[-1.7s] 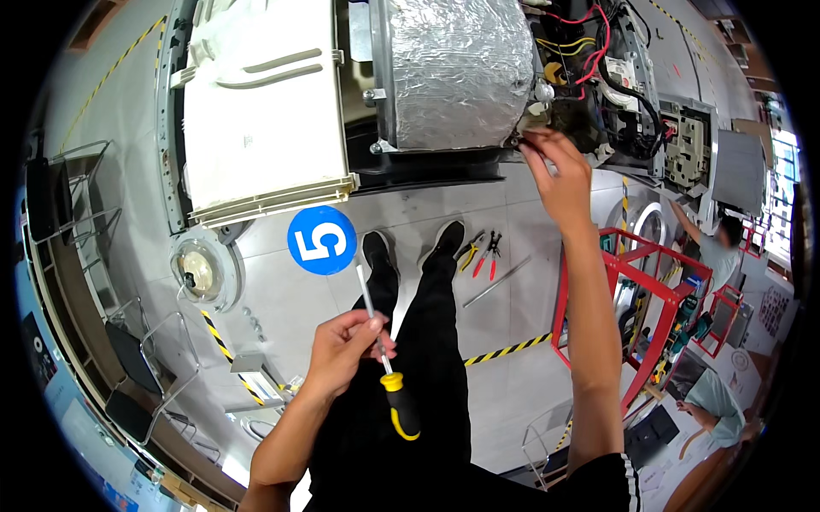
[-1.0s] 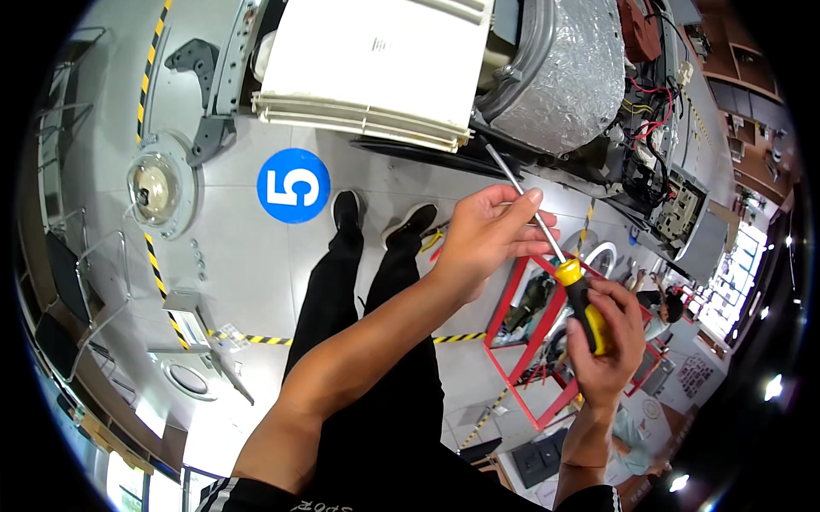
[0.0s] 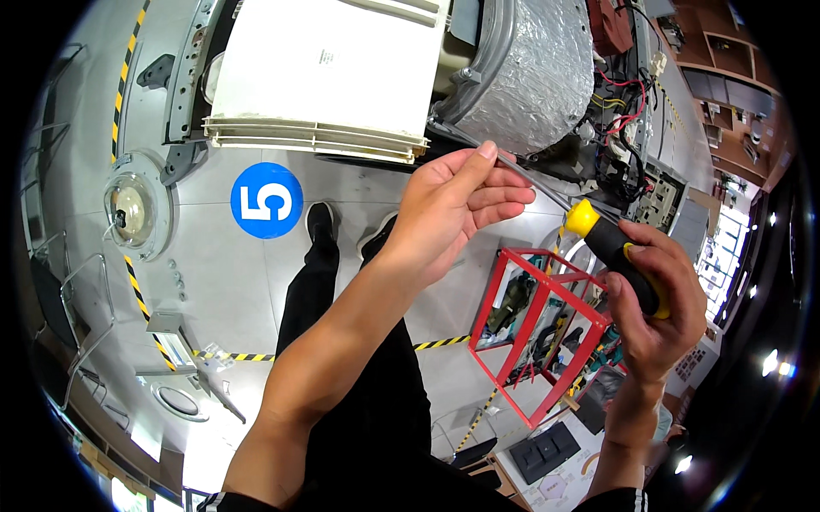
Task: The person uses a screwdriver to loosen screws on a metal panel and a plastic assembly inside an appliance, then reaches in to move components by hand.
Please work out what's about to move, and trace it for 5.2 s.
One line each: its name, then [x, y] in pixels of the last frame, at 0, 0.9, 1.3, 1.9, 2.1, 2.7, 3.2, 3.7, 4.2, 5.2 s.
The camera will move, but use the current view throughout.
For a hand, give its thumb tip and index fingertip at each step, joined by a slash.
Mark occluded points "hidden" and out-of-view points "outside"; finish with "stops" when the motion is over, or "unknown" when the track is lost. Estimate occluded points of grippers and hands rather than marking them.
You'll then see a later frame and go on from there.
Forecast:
yellow and black screwdriver: [575, 212] [564, 113] [554, 105] [553, 91] [549, 94] [553, 93] [548, 95] [582, 106] [626, 240] [623, 226]
left hand: [485, 142]/[508, 165] [513, 157]/[505, 114] [516, 122]/[519, 98] [515, 117]/[523, 93] [510, 116]/[516, 99] [520, 106]/[519, 94] [518, 107]/[511, 94] [528, 124]/[518, 114] [594, 236]/[607, 223] [596, 223]/[605, 210]
right hand: [606, 277]/[632, 252] [670, 138]/[670, 101] [664, 175]/[667, 117] [666, 138]/[660, 65] [665, 131]/[656, 49] [683, 121]/[675, 41] [681, 139]/[690, 90] [722, 213]/[740, 172] [665, 307]/[681, 276] [661, 291]/[676, 267]

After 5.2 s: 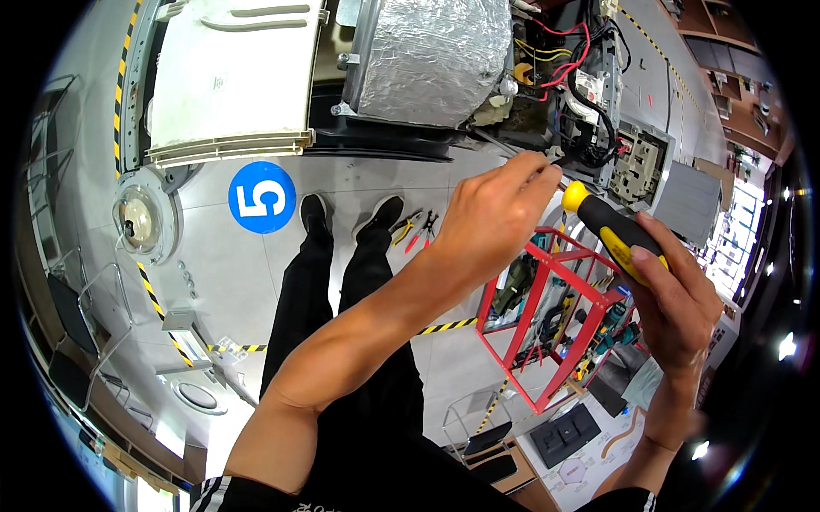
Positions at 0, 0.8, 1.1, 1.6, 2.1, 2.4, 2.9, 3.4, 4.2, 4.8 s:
yellow and black screwdriver: [570, 193] [593, 125] [588, 121] [591, 139] [590, 142] [585, 137] [590, 129] [579, 125] [436, 267] [403, 297]
left hand: [543, 193]/[550, 176] [555, 150]/[560, 124] [546, 153]/[551, 112] [443, 279]/[449, 264] [415, 283]/[415, 272] [393, 287]/[394, 280] [384, 281]/[383, 274] [368, 282]/[367, 281] [324, 273]/[323, 266] [312, 229]/[314, 219]
right hand: [627, 272]/[637, 242] [680, 175]/[682, 110] [669, 154]/[670, 98] [636, 165]/[656, 136] [626, 156]/[660, 157] [637, 168]/[635, 127] [623, 137]/[643, 138] [624, 145]/[617, 116] unknown

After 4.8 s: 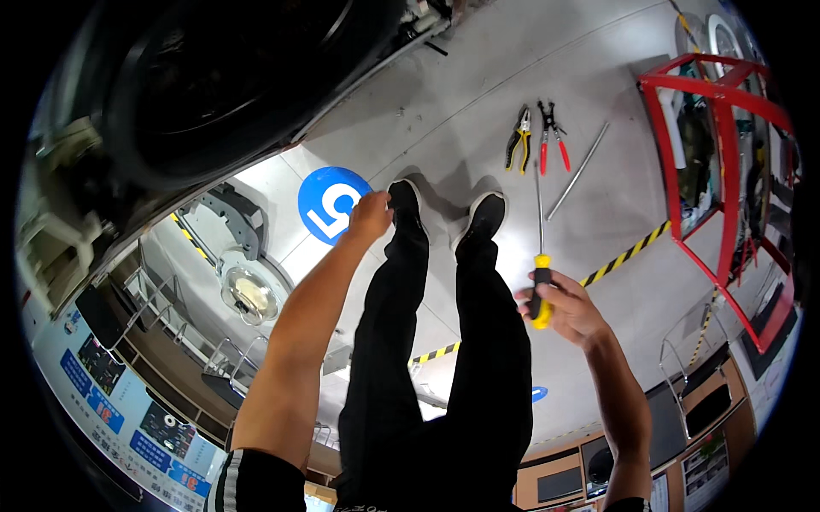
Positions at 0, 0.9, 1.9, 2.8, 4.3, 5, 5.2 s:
yellow and black screwdriver: [542, 257] [421, 126] [402, 140] [570, 350] hidden hidden hidden
left hand: [389, 214]/[387, 201] [396, 137]/[397, 131] [386, 137]/[384, 134] [450, 319]/[468, 310] unknown
right hand: [545, 281]/[533, 279] [428, 126]/[423, 121] [411, 136]/[406, 135] [491, 361]/[498, 352] unknown

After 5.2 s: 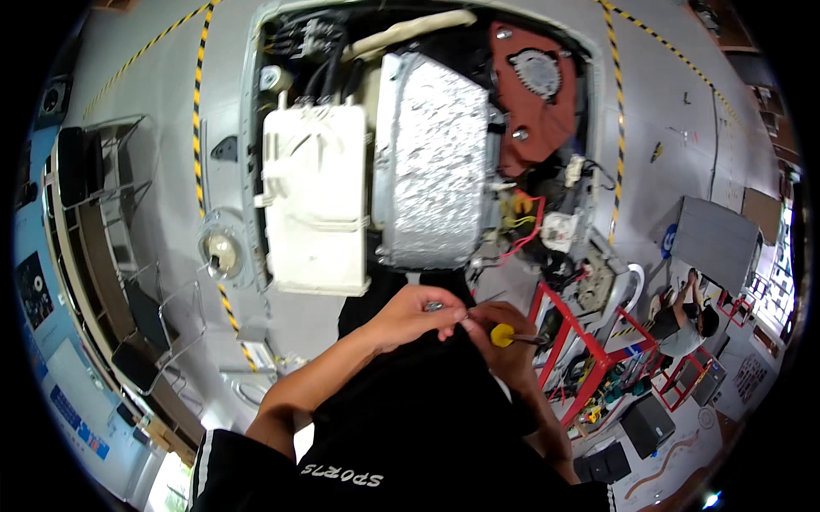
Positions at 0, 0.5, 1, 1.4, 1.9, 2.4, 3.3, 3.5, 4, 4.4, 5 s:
yellow and black screwdriver: [506, 335] [486, 318] [480, 313] [480, 300] [464, 303] [461, 296] [485, 280] stops
bunch of small silver screws: [433, 307] [402, 284] [399, 279] [391, 276] [388, 274] [379, 261] [357, 180] [360, 184] [357, 185] [363, 183] hidden
left hand: [463, 312]/[466, 315] [431, 293]/[438, 293] [424, 283]/[433, 292] [423, 283]/[429, 285] [418, 283]/[432, 276] [408, 269]/[418, 266] [386, 170]/[389, 166] [389, 172]/[392, 164] [384, 172]/[386, 162] [388, 174]/[386, 163] [394, 171]/[390, 163]
right hand: [470, 319]/[476, 309] [443, 306]/[449, 294] [433, 297]/[439, 285] [437, 287]/[439, 280] [428, 286]/[433, 277] [427, 282]/[429, 268] [451, 274]/[455, 265] stops

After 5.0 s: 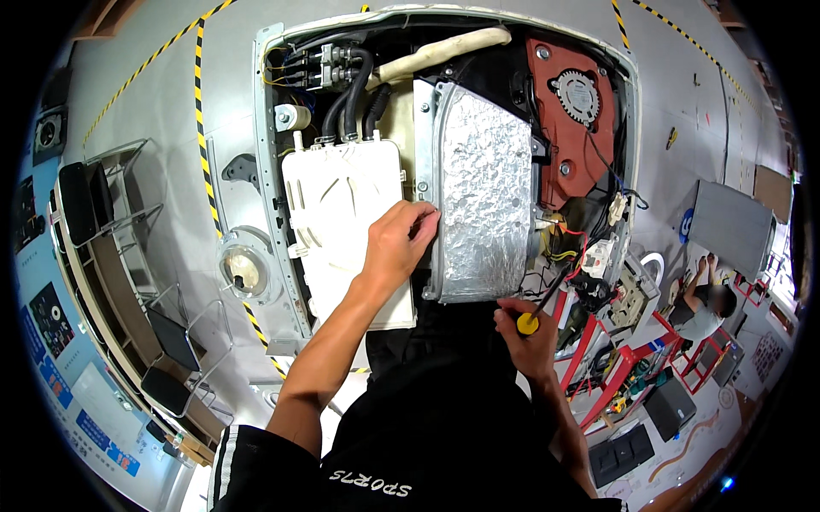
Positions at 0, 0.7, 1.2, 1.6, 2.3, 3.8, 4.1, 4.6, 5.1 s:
yellow and black screwdriver: [530, 320] [525, 321] [522, 299] [508, 262] [510, 268] stops
left hand: [434, 217]/[429, 209] [407, 190]/[413, 182] [408, 151]/[420, 149] [410, 117]/[414, 112] [435, 89]/[428, 89] [433, 102]/[424, 98] [435, 92]/[430, 98] [439, 93]/[433, 99] [435, 103]/[428, 99]
right hand: [499, 315]/[501, 306] [496, 316]/[499, 306] [489, 296]/[489, 285] [476, 257]/[475, 251] [476, 262]/[477, 253] stops

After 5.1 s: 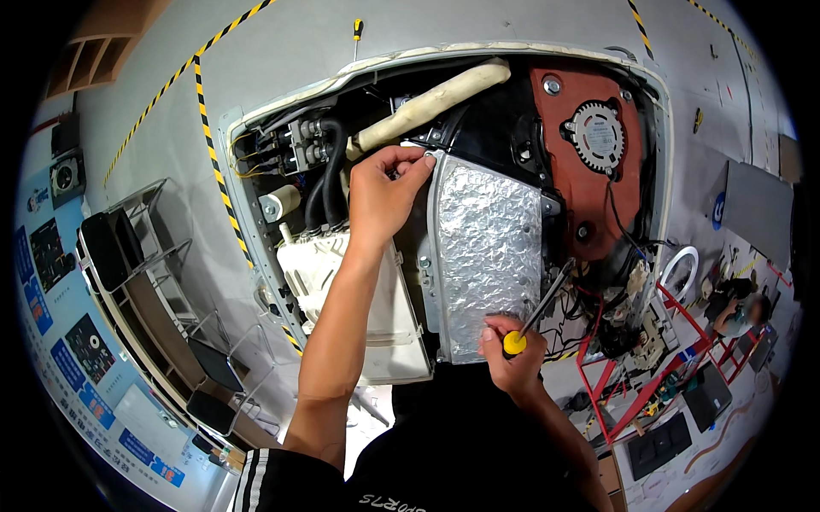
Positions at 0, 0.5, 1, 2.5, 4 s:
yellow and black screwdriver: [518, 339] [519, 335] [517, 335] [512, 327] [502, 305]
left hand: [430, 163]/[423, 156] [428, 163]/[419, 154] [430, 162]/[420, 152] [425, 154]/[415, 150] [458, 173]/[483, 160]
right hand: [483, 334]/[487, 323] [486, 330]/[489, 321] [483, 330]/[487, 321] [485, 321]/[487, 314] [485, 307]/[488, 298]

